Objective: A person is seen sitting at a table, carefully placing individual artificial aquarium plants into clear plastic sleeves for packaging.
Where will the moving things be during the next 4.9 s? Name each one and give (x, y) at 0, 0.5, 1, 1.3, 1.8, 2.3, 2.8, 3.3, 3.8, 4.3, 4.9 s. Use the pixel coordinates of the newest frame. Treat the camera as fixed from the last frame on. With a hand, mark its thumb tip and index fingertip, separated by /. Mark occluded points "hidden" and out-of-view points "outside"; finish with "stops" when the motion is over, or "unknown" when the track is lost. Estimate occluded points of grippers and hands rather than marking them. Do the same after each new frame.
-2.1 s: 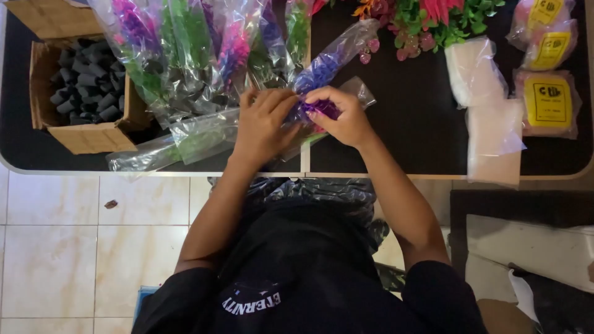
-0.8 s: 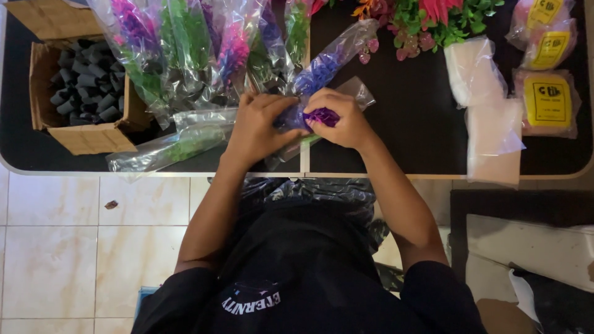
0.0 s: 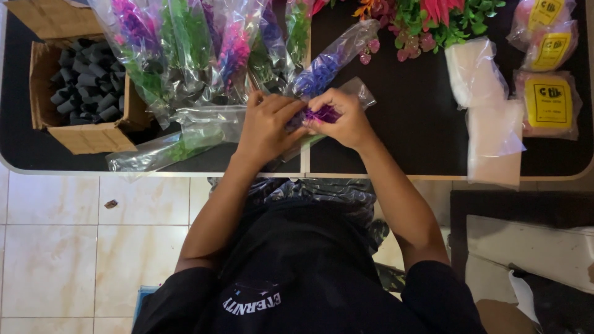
purple and magenta artificial plant: (308, 115) (306, 113) (307, 116) (306, 117) (307, 117) (305, 116) (304, 120) (303, 117) (301, 123) (301, 142) (299, 140)
left hand: (314, 130)/(307, 105) (304, 133)/(298, 100) (306, 132)/(299, 100) (306, 132)/(298, 101) (314, 132)/(307, 108) (309, 130)/(300, 102) (312, 138)/(305, 109) (313, 138)/(306, 98) (294, 137)/(294, 110) (289, 153)/(301, 126) (289, 152)/(297, 128)
right hand: (309, 121)/(315, 110) (307, 121)/(305, 102) (309, 122)/(303, 107) (308, 122)/(306, 114) (314, 121)/(310, 110) (311, 136)/(308, 106) (316, 121)/(314, 101) (311, 120)/(308, 102) (324, 110)/(302, 108) (303, 134)/(301, 130) (310, 122)/(308, 121)

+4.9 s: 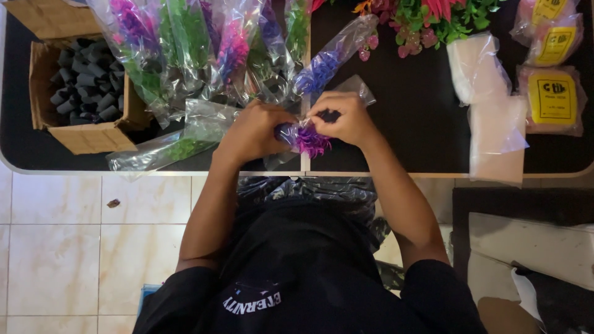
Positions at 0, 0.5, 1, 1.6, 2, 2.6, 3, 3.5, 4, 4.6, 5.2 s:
purple and magenta artificial plant: (299, 137) (299, 142) (300, 142) (294, 122) (293, 123) (304, 127) (302, 124) (306, 104) (297, 107) (297, 100) (296, 94)
clear plastic sleeve: (232, 123) (232, 122) (233, 122) (223, 127) (226, 126) (233, 110) (244, 85) (283, 73) (281, 73) (285, 63) (287, 61)
left hand: (289, 150)/(296, 126) (289, 152)/(293, 133) (287, 151)/(291, 134) (286, 142)/(291, 113) (292, 143)/(295, 117) (296, 127)/(299, 90) (284, 108)/(298, 89) (289, 113)/(283, 81) (305, 118)/(285, 73) (315, 117)/(299, 66) (301, 104)/(293, 67)
right hand: (310, 119)/(308, 118) (300, 130)/(297, 129) (301, 128)/(299, 127) (307, 135)/(304, 111) (305, 120)/(301, 120) (312, 109)/(310, 101) (303, 121)/(305, 111) (319, 94)/(319, 96) (305, 102)/(307, 110) (309, 101)/(303, 96) (307, 99)/(306, 97)

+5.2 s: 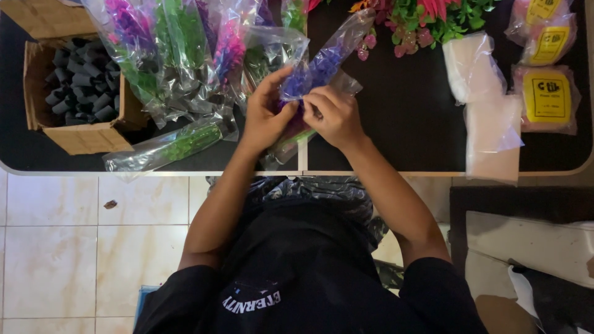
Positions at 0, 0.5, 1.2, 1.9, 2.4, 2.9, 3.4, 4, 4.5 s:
purple and magenta artificial plant: (292, 95) (287, 89) (282, 84) (279, 83) (278, 86) (279, 95) (283, 95) (285, 91) (282, 86)
clear plastic sleeve: (283, 61) (291, 50) (275, 54) (261, 49) (250, 48) (245, 50) (254, 53) (255, 55) (260, 51)
left hand: (298, 104)/(290, 67) (291, 94)/(281, 73) (255, 67)/(277, 59) (291, 81)/(297, 82) (308, 97)/(307, 86) (269, 81)/(294, 88) (305, 97)/(310, 95) (307, 95)/(317, 84) (307, 92)/(304, 70)
right hand: (304, 99)/(303, 97) (298, 107)/(300, 108) (307, 106)/(298, 107) (293, 109)/(294, 110) (294, 109)/(293, 112) (294, 109)/(293, 99) (299, 103)/(299, 105) (309, 103)/(309, 105) (309, 104)/(307, 103)

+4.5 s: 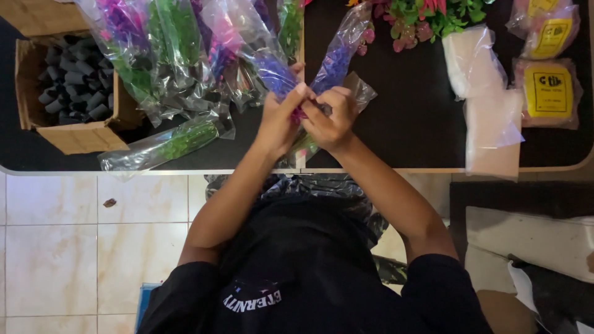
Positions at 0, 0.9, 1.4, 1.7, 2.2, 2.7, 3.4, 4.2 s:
purple and magenta artificial plant: (280, 83) (269, 91) (266, 84) (263, 78) (266, 70) (274, 65) (258, 67) (262, 83)
clear plastic sleeve: (257, 48) (241, 70) (246, 61) (248, 62) (260, 61) (281, 69) (272, 68) (278, 79)
left hand: (305, 89)/(302, 66) (273, 71)/(263, 61) (283, 72)/(278, 63) (290, 78)/(283, 63) (323, 97)/(308, 70) (247, 62)/(256, 58) (229, 65)/(220, 48) (238, 88)/(219, 73)
right hand: (308, 102)/(305, 100) (301, 105)/(293, 106) (291, 115)/(288, 106) (290, 120)/(289, 103) (295, 119)/(284, 82) (314, 95)/(313, 87) (355, 85)/(343, 86) (331, 78)/(346, 59)

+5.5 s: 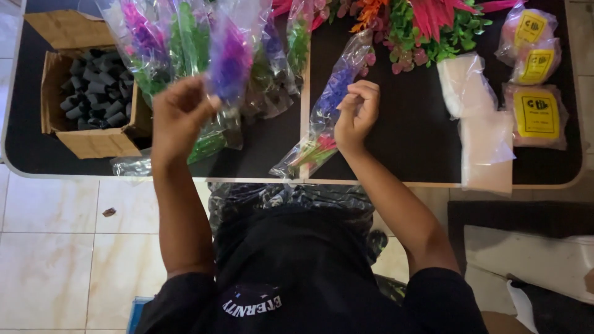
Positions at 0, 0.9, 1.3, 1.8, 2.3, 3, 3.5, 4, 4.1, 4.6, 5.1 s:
purple and magenta artificial plant: (229, 63) (218, 30) (221, 38) stops
clear plastic sleeve: (231, 51) (219, 28) (221, 36) stops
clear plastic sleeve: hidden hidden hidden hidden hidden (469, 121) (330, 117) (296, 105) (295, 103) (303, 107) (314, 106)
left hand: (231, 99)/(220, 77) (226, 63)/(203, 44) (214, 85)/(191, 69) (237, 127)/(205, 101) (234, 127)/(205, 104) (231, 126)/(211, 109) (298, 145)/(297, 114) (251, 109)/(256, 111) (248, 107)/(252, 105) (237, 100)/(239, 100) (258, 110)/(255, 113)
right hand: (353, 92)/(349, 92) (344, 93)/(339, 88) (343, 92)/(338, 88) (340, 90)/(337, 88) (428, 101)/(462, 92) (473, 113)/(476, 109) (291, 136)/(294, 141) (352, 96)/(344, 95) (350, 95)/(351, 90) (366, 95)/(355, 112) (383, 95)/(366, 108)

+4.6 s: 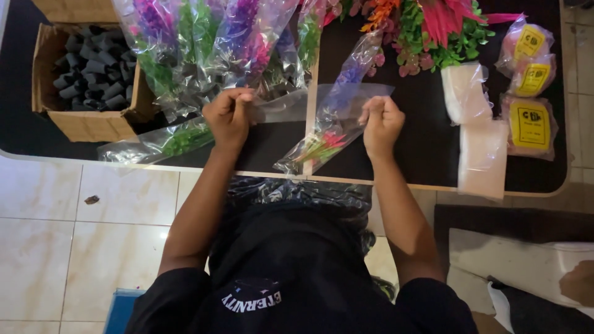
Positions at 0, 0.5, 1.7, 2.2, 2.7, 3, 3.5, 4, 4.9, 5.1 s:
clear plastic sleeve: (314, 102) (324, 102) (326, 94) (334, 69) (326, 66) (322, 70) (324, 81) (323, 84) (319, 88) (317, 92)
left hand: (249, 90)/(250, 91) (269, 103)/(265, 105) (274, 102)/(263, 89) (304, 95)/(298, 91) (298, 100)/(309, 96) (306, 108)/(312, 100) (298, 110)/(299, 108) (300, 111)/(298, 95) (298, 106)/(301, 108) (291, 105)/(296, 104)
right hand: (376, 95)/(363, 111) (393, 96)/(374, 108) (391, 89)/(395, 87) (298, 106)/(300, 90) (308, 106)/(310, 89) (314, 102)/(313, 96) (320, 106)/(320, 102) (321, 113)/(319, 107) (310, 111)/(310, 106) (318, 108)/(315, 106)

